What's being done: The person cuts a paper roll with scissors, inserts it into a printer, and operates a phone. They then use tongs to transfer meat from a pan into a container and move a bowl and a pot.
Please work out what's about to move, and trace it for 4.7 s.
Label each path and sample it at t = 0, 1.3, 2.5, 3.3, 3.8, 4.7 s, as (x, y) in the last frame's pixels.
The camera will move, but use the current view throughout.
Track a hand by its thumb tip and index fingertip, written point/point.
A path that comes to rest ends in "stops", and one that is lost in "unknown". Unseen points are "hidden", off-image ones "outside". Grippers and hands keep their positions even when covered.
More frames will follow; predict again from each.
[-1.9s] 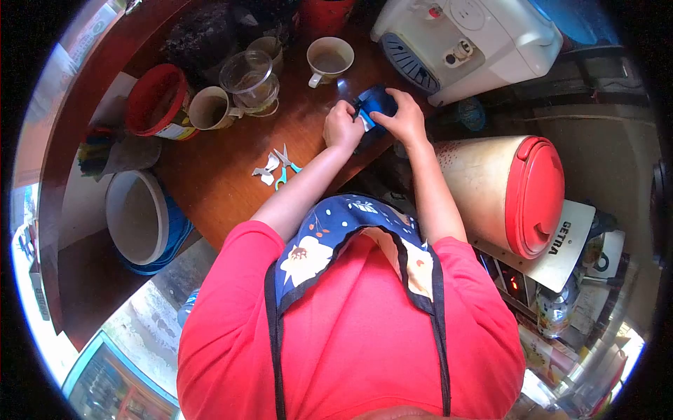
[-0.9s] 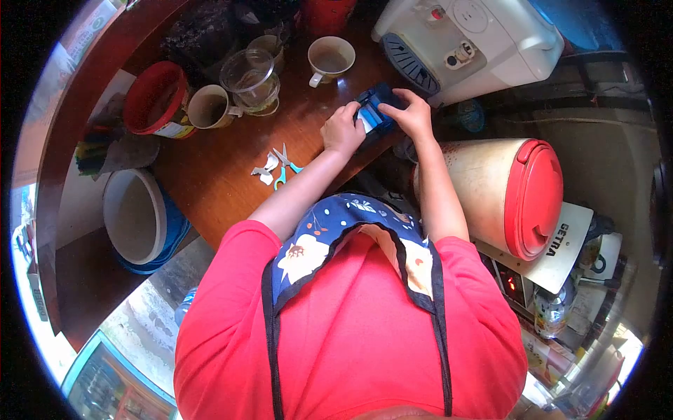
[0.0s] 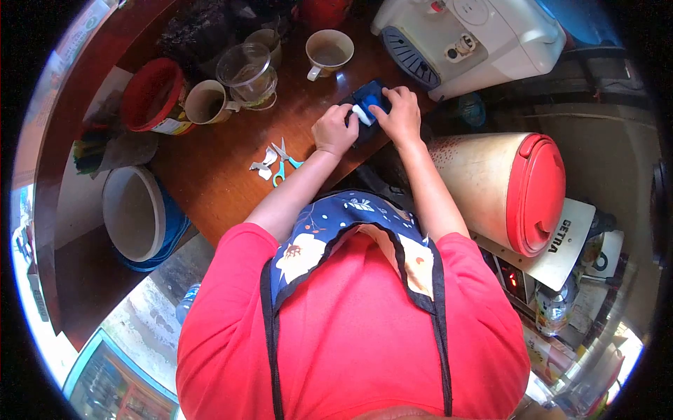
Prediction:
white strip of receipt paper: (361, 114) (361, 114) (361, 114) (361, 114) (361, 114) (355, 199)
left hand: (355, 115)/(352, 109) (320, 137)/(318, 128) (276, 149)/(273, 151) (387, 290)/(389, 285) (399, 182)/(399, 180) (365, 145)/(330, 105)
right hand: (374, 108)/(385, 92) (358, 157)/(353, 139) (349, 210)/(347, 197) (393, 299)/(396, 291) (394, 163)/(398, 152) (360, 209)/(356, 205)

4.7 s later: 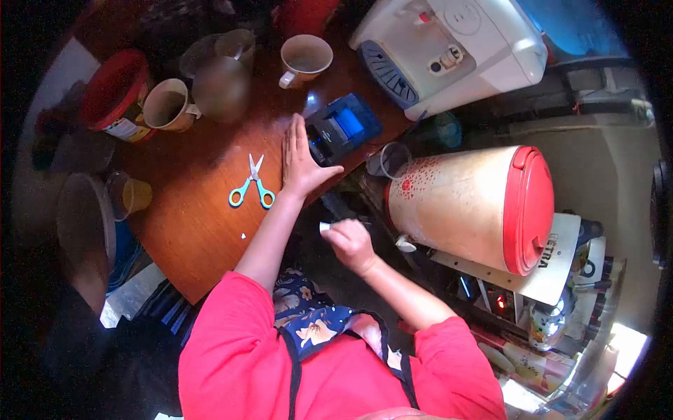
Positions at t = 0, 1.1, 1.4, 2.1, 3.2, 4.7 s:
left hand: (338, 164)/(301, 116) (366, 354)/(370, 344) (372, 353)/(373, 343) (443, 368)/(441, 363) (458, 367)/(456, 364) (494, 359)/(486, 353)
right hand: (331, 238)/(327, 233) (352, 386)/(349, 386) (357, 404)/(354, 402) (461, 394)/(461, 392) (507, 359)/(515, 356) (509, 363)/(513, 358)

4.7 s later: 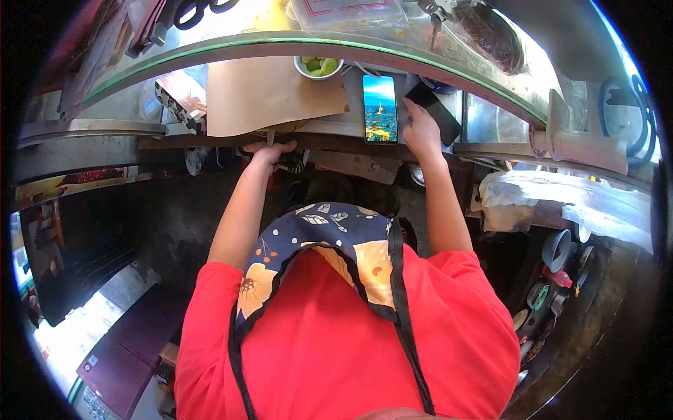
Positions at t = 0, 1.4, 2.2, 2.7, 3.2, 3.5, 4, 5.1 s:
right hand: (409, 122)/(405, 101) (405, 111)/(397, 102) (391, 110)/(383, 99) (397, 107)/(391, 91) (411, 129)/(403, 119) (403, 122)/(397, 113) (404, 94)/(398, 84) (400, 130)/(392, 125)

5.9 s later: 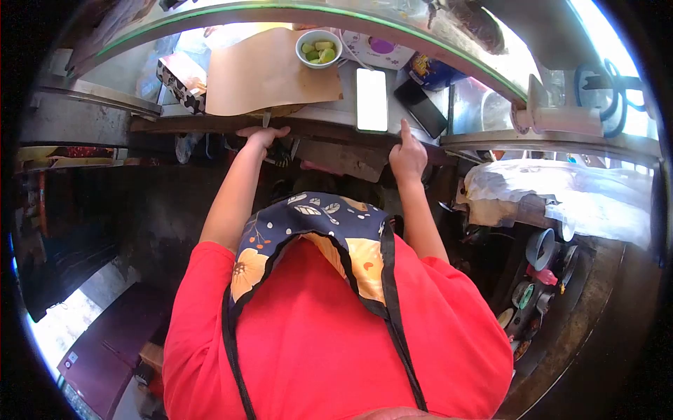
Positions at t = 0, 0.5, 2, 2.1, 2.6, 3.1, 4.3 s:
left hand: (286, 129)/(272, 133) (299, 184)/(306, 158) outside outside (304, 214)/(318, 208) (269, 216)/(268, 209) (306, 174)/(307, 138)

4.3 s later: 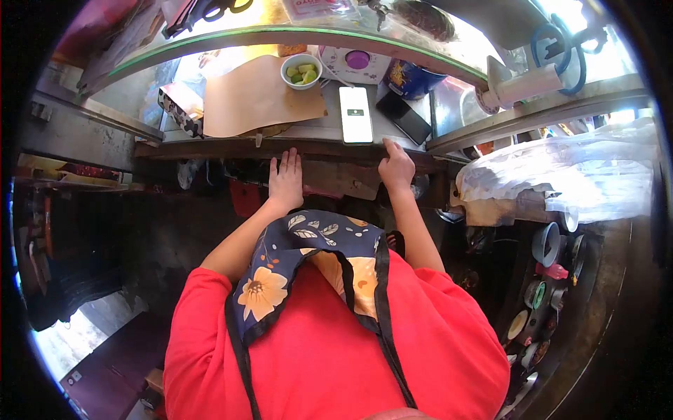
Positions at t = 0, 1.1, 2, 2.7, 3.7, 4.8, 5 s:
right hand: (389, 158)/(387, 140) (388, 158)/(385, 142) (384, 165)/(372, 139) (381, 140)/(373, 121) (376, 114)/(371, 97) (379, 113)/(374, 97) (380, 129)/(376, 121)

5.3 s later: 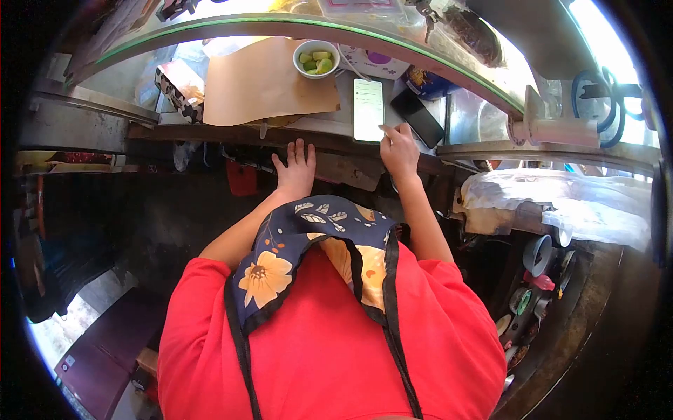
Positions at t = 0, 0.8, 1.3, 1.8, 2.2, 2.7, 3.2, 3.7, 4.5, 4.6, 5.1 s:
left hand: (304, 176)/(309, 145) (307, 178)/(309, 146) (307, 190)/(310, 146) (307, 187)/(309, 146) (310, 171)/(306, 145) (314, 206)/(314, 194) unknown
right hand: (388, 138)/(383, 129) (399, 147)/(394, 141) (385, 160)/(382, 156) (393, 158)/(396, 137) (391, 160)/(394, 138) (394, 165)/(393, 141) (372, 207)/(368, 198) (344, 237)/(344, 230) (329, 259)/(330, 248) (337, 259)/(337, 249) (353, 268)/(352, 261)

